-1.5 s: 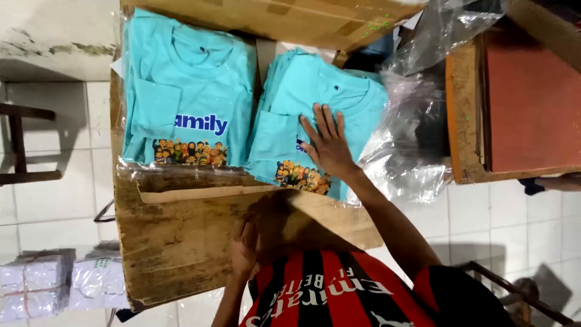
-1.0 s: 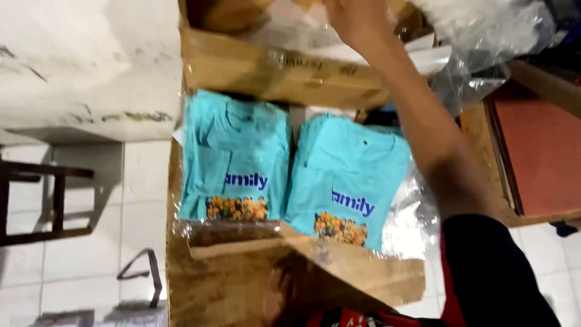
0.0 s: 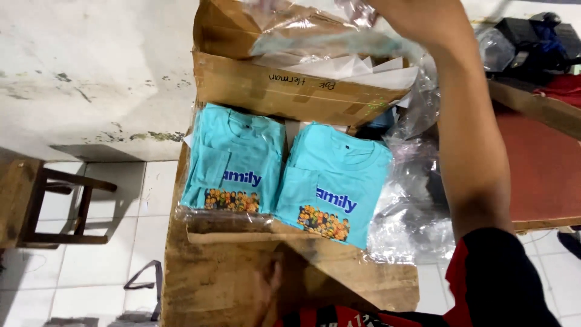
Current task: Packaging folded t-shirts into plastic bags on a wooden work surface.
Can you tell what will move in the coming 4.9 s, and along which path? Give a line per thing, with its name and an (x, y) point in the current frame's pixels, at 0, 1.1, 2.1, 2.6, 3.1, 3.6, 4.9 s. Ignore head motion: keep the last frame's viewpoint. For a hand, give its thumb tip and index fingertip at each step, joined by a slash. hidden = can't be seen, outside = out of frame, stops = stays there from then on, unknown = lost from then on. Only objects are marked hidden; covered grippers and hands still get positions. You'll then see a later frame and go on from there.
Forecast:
clear plastic bag: hidden (289, 279) (227, 270) (233, 266) (231, 278) (233, 277) (276, 221)
left hand: (278, 262)/(281, 255) (294, 325)/(289, 321) (159, 302)/(145, 296) (237, 301)/(221, 286) (251, 290)/(251, 291) (225, 296)/(229, 294) outside

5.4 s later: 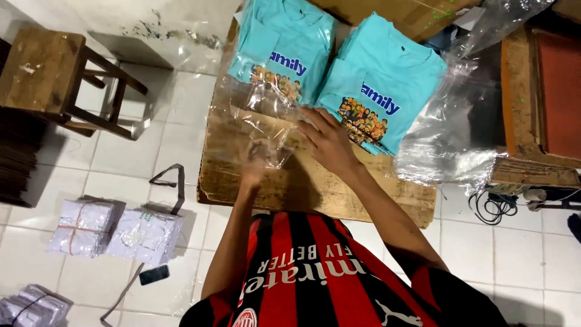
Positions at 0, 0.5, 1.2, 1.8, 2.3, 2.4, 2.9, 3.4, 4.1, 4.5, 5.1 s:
clear plastic bag: (254, 114) (261, 135) (234, 135) stops
folded turquoise printed t-shirt: (381, 86) (381, 86) (390, 84) (409, 81) (416, 87) (413, 87) (393, 112) (383, 166) (392, 186) (390, 186) (401, 180)
left hand: (265, 152)/(262, 142) (227, 167)/(220, 156) (327, 111)/(320, 102) (343, 90)/(330, 82) (349, 112)/(327, 105) (355, 111)/(327, 101) (345, 143)/(335, 135) (335, 199)/(324, 189) (349, 209)/(348, 204) (339, 211)/(323, 197) (372, 218)/(361, 206)
right hand: (297, 131)/(297, 126) (288, 167)/(286, 160) (394, 147)/(394, 150) (408, 128)/(409, 133) (424, 114)/(413, 118) (416, 117)/(410, 119) (399, 155)/(402, 145) (393, 204)/(396, 190) (389, 202)/(384, 197) (387, 201)/(384, 198) (375, 195)/(383, 192)

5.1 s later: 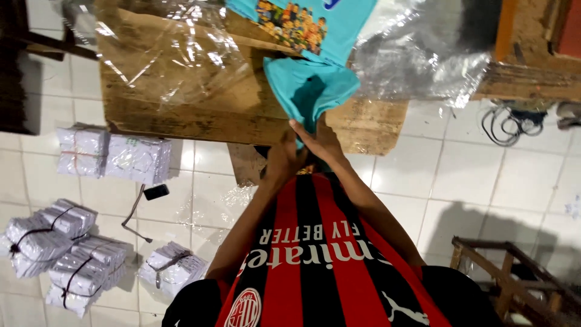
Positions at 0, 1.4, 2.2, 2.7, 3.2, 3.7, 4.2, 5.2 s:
clear plastic bag: (168, 50) (168, 33) (143, 42) (139, 45) (152, 40) (180, 51) (173, 47) (187, 57)
folded turquoise printed t-shirt: (309, 102) (266, 106) (204, 94) (208, 93) (192, 74) (171, 64) (161, 61) (152, 47)
left hand: (305, 145)/(298, 132) (173, 74)/(175, 75) (156, 72)/(164, 61) (153, 81)/(163, 69) (120, 93)/(97, 77) (181, 90)/(175, 75) (157, 80)/(151, 81) (153, 90)/(140, 82)
right hand: (286, 122)/(319, 116) (283, 149)/(276, 127) (213, 96)/(205, 68) (226, 85)/(211, 67) (205, 75)/(212, 54) (195, 74)/(185, 46) (180, 85)/(181, 63) (163, 75)/(180, 23)

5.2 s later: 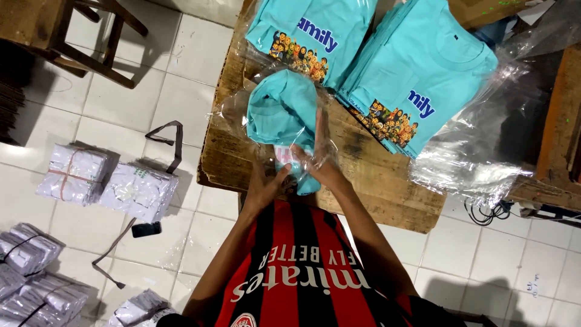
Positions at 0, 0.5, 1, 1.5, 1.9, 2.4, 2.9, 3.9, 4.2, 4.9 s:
clear plastic bag: (277, 123) (282, 124) (277, 122) (270, 128) (273, 131) (271, 136) stops
folded turquoise printed t-shirt: (286, 123) (293, 122) (287, 125) (279, 131) (279, 135) (279, 138) (275, 141) stops
left hand: (293, 164)/(257, 147) (289, 163)/(253, 145) (284, 158)/(257, 143) (263, 137)/(250, 145) (251, 157)/(252, 154) (250, 152)/(243, 143) (230, 146)/(234, 157) (230, 143)/(227, 151) (222, 142)/(225, 147) (226, 139)/(226, 144)
right hand: (290, 147)/(317, 110) (305, 143)/(312, 133) (293, 153)/(292, 145) (292, 151)/(285, 152) (281, 159)/(275, 139) (274, 173)/(265, 156) (286, 167)/(281, 146) (282, 180)/(274, 160) (292, 169)/(288, 166) (264, 200)/(264, 175)

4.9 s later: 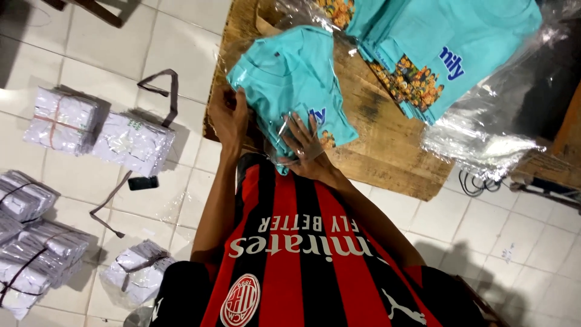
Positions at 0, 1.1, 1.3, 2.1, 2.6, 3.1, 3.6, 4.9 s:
clear plastic bag: (283, 91) (282, 98) (287, 93) (295, 97) (285, 93) (282, 90) (280, 93) (291, 84)
folded turquoise printed t-shirt: (290, 93) (290, 101) (294, 94) (303, 92) (295, 90) (287, 90) (282, 95) (292, 92)
left hand: (238, 90)/(237, 95) (260, 127)/(243, 111) (301, 145)/(297, 128) (314, 155)/(315, 143) (321, 159)/(313, 155) (324, 159)/(317, 158) (246, 109)/(249, 125) (315, 48)/(311, 32)
right hand: (275, 159)/(277, 132) (272, 121)/(262, 99) (268, 117)/(255, 99) (262, 111)/(259, 79) (268, 97)/(268, 87) (274, 93)/(264, 74) (279, 124)/(278, 97) (279, 90)/(286, 66)

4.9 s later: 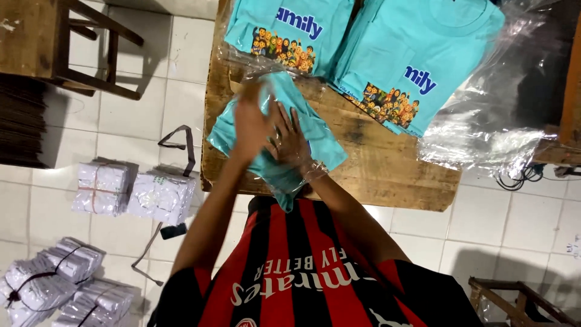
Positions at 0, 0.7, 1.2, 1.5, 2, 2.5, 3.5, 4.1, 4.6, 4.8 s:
folded turquoise printed t-shirt: (277, 136) (280, 134) (274, 130) (270, 126) (272, 128) (273, 133) (278, 129) (287, 137) (276, 138) (273, 138)
left hand: (280, 100)/(275, 88) (263, 46)/(262, 45) (239, 163)/(240, 165) (232, 162)/(238, 165) (229, 157)/(233, 162) (227, 147)/(231, 153) (235, 151)/(230, 153) (254, 66)/(258, 68) (250, 165)/(245, 181) (261, 174)/(258, 176)
right hand: (265, 137)/(266, 115) (253, 146)/(247, 122) (257, 143)/(250, 120) (266, 126)/(255, 107) (285, 174)/(275, 157) (285, 189)/(273, 172) (274, 124)/(285, 99) (280, 152)/(274, 131) (348, 184)/(342, 176) (336, 132)/(343, 118)

